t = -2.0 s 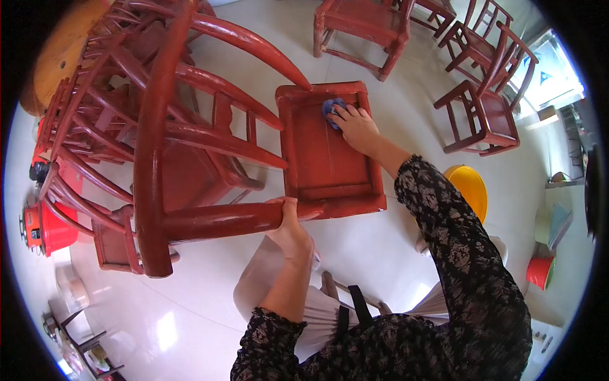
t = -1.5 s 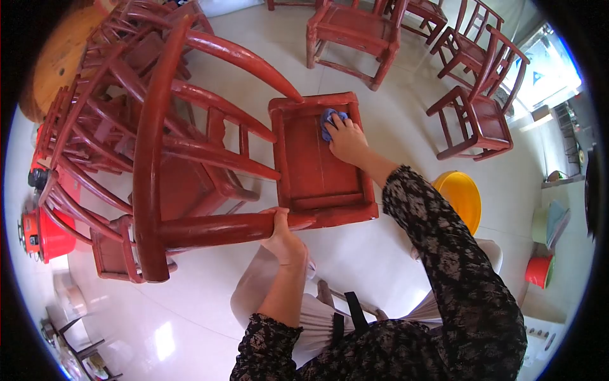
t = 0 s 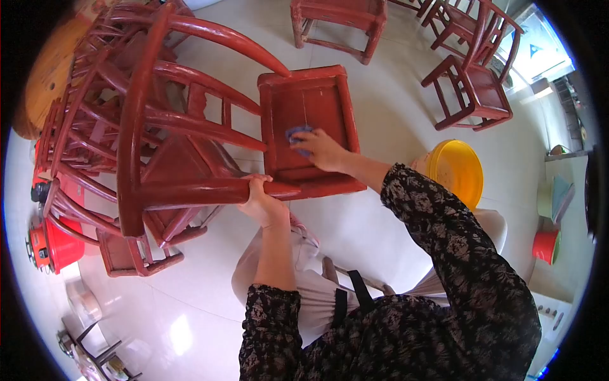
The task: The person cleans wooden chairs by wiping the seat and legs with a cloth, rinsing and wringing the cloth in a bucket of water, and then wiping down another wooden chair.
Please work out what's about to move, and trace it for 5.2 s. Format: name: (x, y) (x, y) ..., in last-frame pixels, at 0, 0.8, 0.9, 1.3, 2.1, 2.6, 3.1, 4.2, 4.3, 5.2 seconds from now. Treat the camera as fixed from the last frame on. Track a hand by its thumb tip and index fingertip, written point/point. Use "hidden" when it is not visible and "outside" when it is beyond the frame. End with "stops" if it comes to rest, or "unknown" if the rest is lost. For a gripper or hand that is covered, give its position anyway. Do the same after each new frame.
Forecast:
red wooden chair: (271, 135) (264, 119) (259, 115) (247, 77) (279, 53) stops
red wooden chair: (171, 167) (171, 167) (171, 167) (171, 167) (171, 167) (148, 176) (195, 196) (234, 230) (248, 242) (417, 122)
blue cloth: (299, 139) (336, 161) (335, 149) (323, 80) (409, 193) (426, 228) (435, 234) (460, 214) (461, 214) (480, 219)
left hand: (256, 177)/(251, 177) (238, 148)/(229, 150) (238, 139)/(227, 140) (252, 89)/(238, 88) (200, 169)/(179, 170) (185, 214)/(182, 210) (265, 208)/(253, 205) (179, 283)/(181, 282) (199, 290)/(202, 295) (427, 99)/(425, 97)
right hand: (310, 153)/(294, 142) (342, 183)/(326, 168) (341, 172)/(326, 156) (332, 106)/(315, 83) (409, 184)/(404, 179) (431, 223)/(426, 215) (439, 226)/(434, 218) (473, 205)/(467, 201) (472, 207)/(467, 204) (489, 215)/(485, 207)

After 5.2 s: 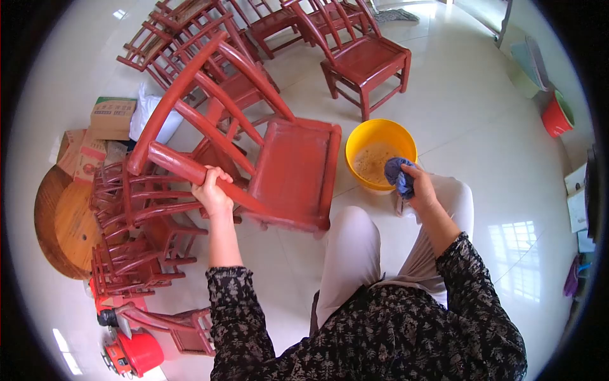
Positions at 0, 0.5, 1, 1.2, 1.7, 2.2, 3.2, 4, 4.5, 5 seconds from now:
blue cloth: (399, 176) (392, 176) (389, 172) (385, 156) (382, 166) (375, 175) (375, 170) (372, 173) (375, 156) (377, 169)
left hand: (216, 169)/(212, 170) (222, 179)/(222, 179) (294, 177)/(292, 173) (345, 168)/(347, 168) (365, 147)/(369, 149) (370, 152)/(373, 153) (367, 148)/(379, 149) (363, 164)/(368, 168) (367, 155)/(378, 157) (367, 158)/(372, 158)
right hand: (403, 166)/(399, 162) (398, 168)/(392, 161) (395, 164)/(391, 159) (382, 149)/(381, 145) (393, 166)/(392, 161) (392, 168)/(392, 163) (364, 149)/(369, 154) (380, 161)/(373, 158) (356, 161)/(364, 162) (382, 156)/(382, 159)

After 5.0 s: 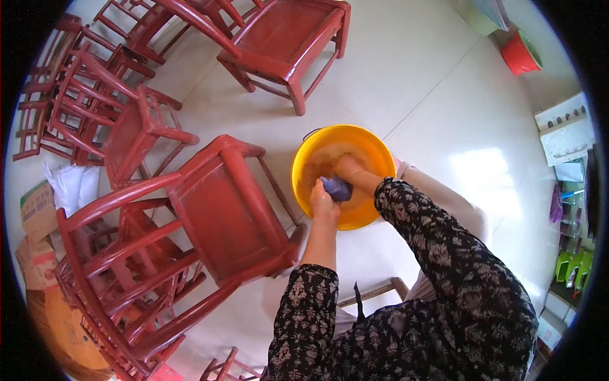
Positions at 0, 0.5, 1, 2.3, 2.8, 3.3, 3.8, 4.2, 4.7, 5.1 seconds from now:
blue cloth: (336, 189) (323, 187) (335, 203) (330, 181) (346, 183) (354, 179) (353, 182) (343, 178) (338, 180) (338, 177)
left hand: (318, 179)/(325, 174) (321, 185)/(328, 184) (323, 177)/(337, 179) (321, 181)/(333, 185) (333, 172)/(347, 177) (351, 171)/(372, 168) (362, 180)/(361, 178) (357, 179)/(350, 177) (358, 186)/(346, 174) (346, 184)/(322, 176)
right hand: (335, 164)/(335, 165) (339, 172)/(337, 165) (330, 222)/(326, 212) (337, 178)/(331, 170) (348, 170)/(341, 163) (351, 148)/(330, 161) (337, 160)/(327, 157) (330, 159)/(327, 162) (339, 151)/(336, 157) (338, 167)/(349, 178)

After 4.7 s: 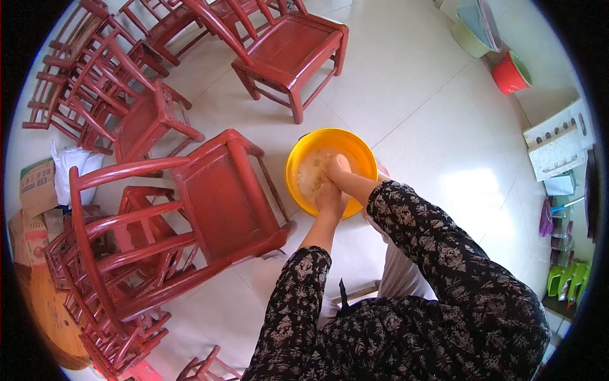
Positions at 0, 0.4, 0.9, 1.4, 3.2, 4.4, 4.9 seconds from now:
blue cloth: (326, 178) (326, 174) (321, 183) (306, 206) (306, 234) (272, 274) (276, 297)
left hand: (344, 184)/(334, 174) (333, 181)/(312, 173) (307, 178)/(317, 176) (287, 218)/(282, 208) (269, 252)/(268, 247) (287, 257)/(295, 250) (211, 285)/(218, 270)
right hand: (328, 152)/(326, 158) (326, 164)/(336, 175) (328, 178)/(321, 166) (330, 199)/(320, 185) (311, 207)/(310, 204) (303, 242)/(287, 235) (244, 296)/(237, 281)

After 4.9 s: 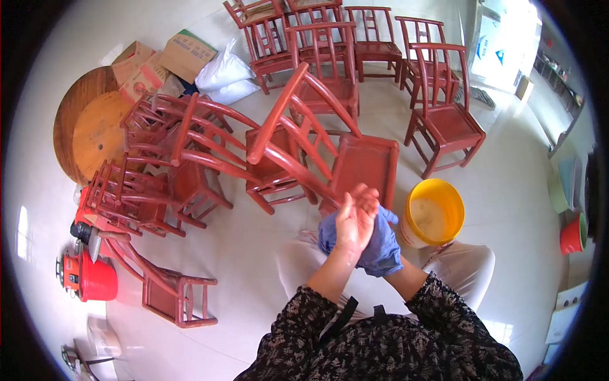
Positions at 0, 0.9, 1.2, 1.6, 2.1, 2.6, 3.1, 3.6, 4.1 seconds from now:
red wooden chair: (335, 167) (337, 171) (332, 165) (332, 160) (336, 153) (335, 161) (331, 157) (329, 163) (335, 163)
blue cloth: (373, 243) (271, 155) (290, 93) (305, 84) (266, 149) (270, 146) (318, 183) (279, 159) (312, 180)
left hand: (342, 195)/(361, 188) (323, 176)/(316, 174) (323, 177)/(316, 175) (322, 174)/(316, 174) (325, 175)/(318, 174) (319, 186)/(317, 179) (287, 182)/(298, 172) (274, 187)/(288, 181) (252, 128)/(246, 122)
right hand: (352, 224)/(360, 209) (262, 148)/(262, 142) (285, 90)/(287, 89) (293, 70)/(296, 71) (264, 149)/(257, 142) (286, 174)/(276, 147) (310, 191)/(304, 180) (264, 156)/(268, 151) (304, 182)/(310, 182)

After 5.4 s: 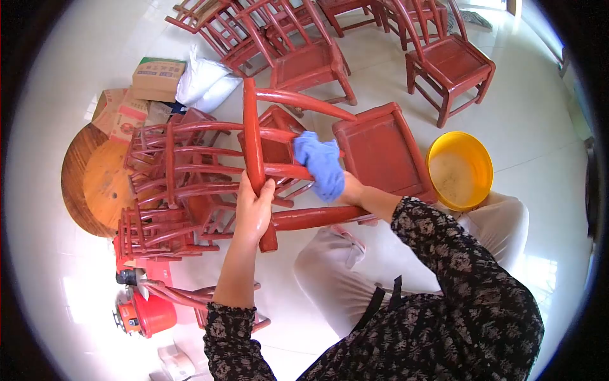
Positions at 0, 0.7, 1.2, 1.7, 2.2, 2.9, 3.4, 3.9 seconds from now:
red wooden chair: (344, 160) (344, 147) (347, 156) (348, 161) (344, 155) (346, 164) (345, 157) (343, 152)
blue cloth: (320, 164) (321, 145) (317, 149) (318, 155) (300, 148) (299, 164) (343, 177) (335, 171)
left hand: (270, 182)/(259, 166) (258, 146)/(242, 137) (260, 147)/(246, 133) stops
right hand: (313, 177)/(306, 165) (311, 151)/(307, 149) (308, 166)/(306, 160) (311, 172)/(305, 167) (296, 161)/(297, 155) (285, 184)/(285, 175) (333, 167)/(330, 171) (328, 157)/(323, 157)

